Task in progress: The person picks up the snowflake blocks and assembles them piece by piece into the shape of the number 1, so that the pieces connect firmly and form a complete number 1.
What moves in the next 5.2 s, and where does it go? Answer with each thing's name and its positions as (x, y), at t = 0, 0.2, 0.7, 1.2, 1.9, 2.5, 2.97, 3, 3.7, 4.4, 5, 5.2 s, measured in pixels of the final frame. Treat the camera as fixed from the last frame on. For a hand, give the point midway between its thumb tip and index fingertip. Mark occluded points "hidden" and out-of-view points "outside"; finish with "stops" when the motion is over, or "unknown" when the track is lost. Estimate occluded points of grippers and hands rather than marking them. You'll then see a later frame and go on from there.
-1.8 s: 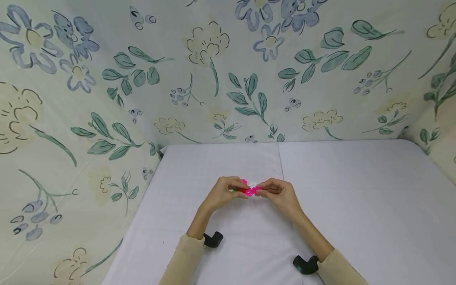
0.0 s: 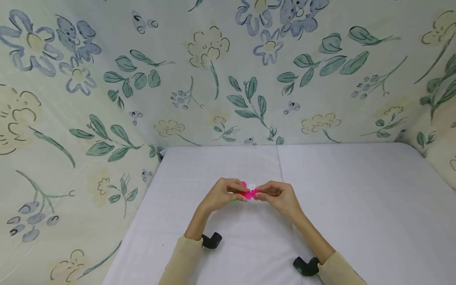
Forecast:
multicolored snowflake block chain: (241, 194) (241, 192) (242, 192) (243, 189) (240, 189) (234, 186) (233, 186) (233, 186) (235, 188) stops
pink snowflake block: (254, 192) (254, 191) (254, 191) (256, 188) (252, 190) (244, 188) (244, 188) (244, 188) (246, 190) (249, 191) stops
left hand: (253, 197) (253, 196) (253, 196) (256, 190) (256, 190) (249, 188) (249, 188) (249, 189) (251, 191) (253, 192) stops
right hand: (260, 195) (260, 193) (261, 192) (263, 187) (261, 186) (275, 183) (272, 185) (271, 185) (269, 188) (269, 194) (265, 188) (264, 188)

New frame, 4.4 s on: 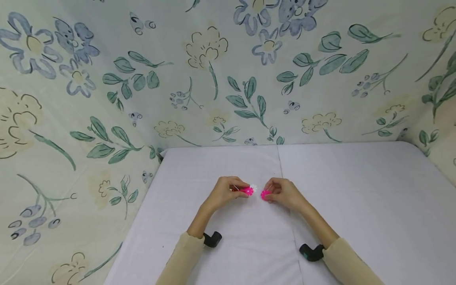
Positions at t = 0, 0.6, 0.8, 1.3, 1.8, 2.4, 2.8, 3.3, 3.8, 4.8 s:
multicolored snowflake block chain: (237, 189) (238, 189) (238, 189) (240, 189) (240, 190) (240, 189) (239, 189) (241, 189) (238, 188) (226, 186)
pink snowflake block: (265, 195) (260, 189) (259, 188) (258, 187) (257, 189) (256, 189) (256, 189) (256, 188) (254, 187) (241, 187)
left hand: (253, 192) (254, 192) (255, 192) (256, 192) (255, 192) (256, 192) (254, 192) (257, 190) (257, 188) (244, 187)
right hand: (269, 194) (265, 189) (264, 188) (264, 188) (263, 189) (262, 191) (263, 190) (263, 189) (261, 187) (260, 185)

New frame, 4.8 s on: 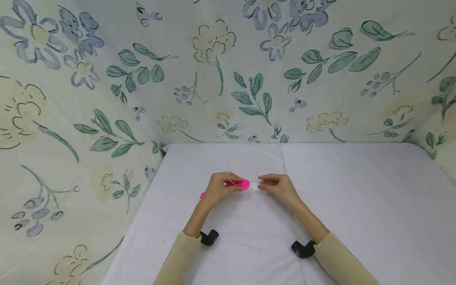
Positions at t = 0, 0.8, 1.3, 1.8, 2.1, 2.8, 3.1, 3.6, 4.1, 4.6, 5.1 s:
right hand: (263, 183) (259, 187) (261, 190) (262, 187) (263, 187) (263, 185) (262, 187) (261, 188) (259, 186) (255, 181) (254, 179)

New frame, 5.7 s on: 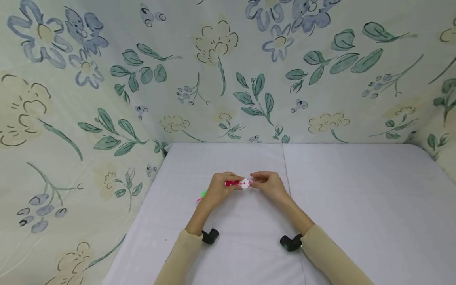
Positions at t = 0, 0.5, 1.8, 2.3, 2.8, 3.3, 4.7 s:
multicolored snowflake block chain: (229, 184) (230, 183) (232, 184) (234, 184) (233, 183) (237, 184) (251, 197)
pink snowflake block: (237, 183) (237, 183) (240, 185) (242, 185) (242, 183) (246, 184) (254, 180)
white snowflake block: (245, 184) (245, 184) (247, 186) (250, 186) (250, 185) (253, 185) (257, 173)
pink snowflake block: (250, 182) (252, 182) (255, 184) (258, 184) (257, 184) (260, 183) (259, 166)
left hand: (247, 183) (248, 185) (249, 186) (253, 185) (252, 185) (255, 185) (257, 177)
right hand: (254, 181) (252, 184) (261, 184) (264, 184) (263, 185) (267, 184) (261, 182)

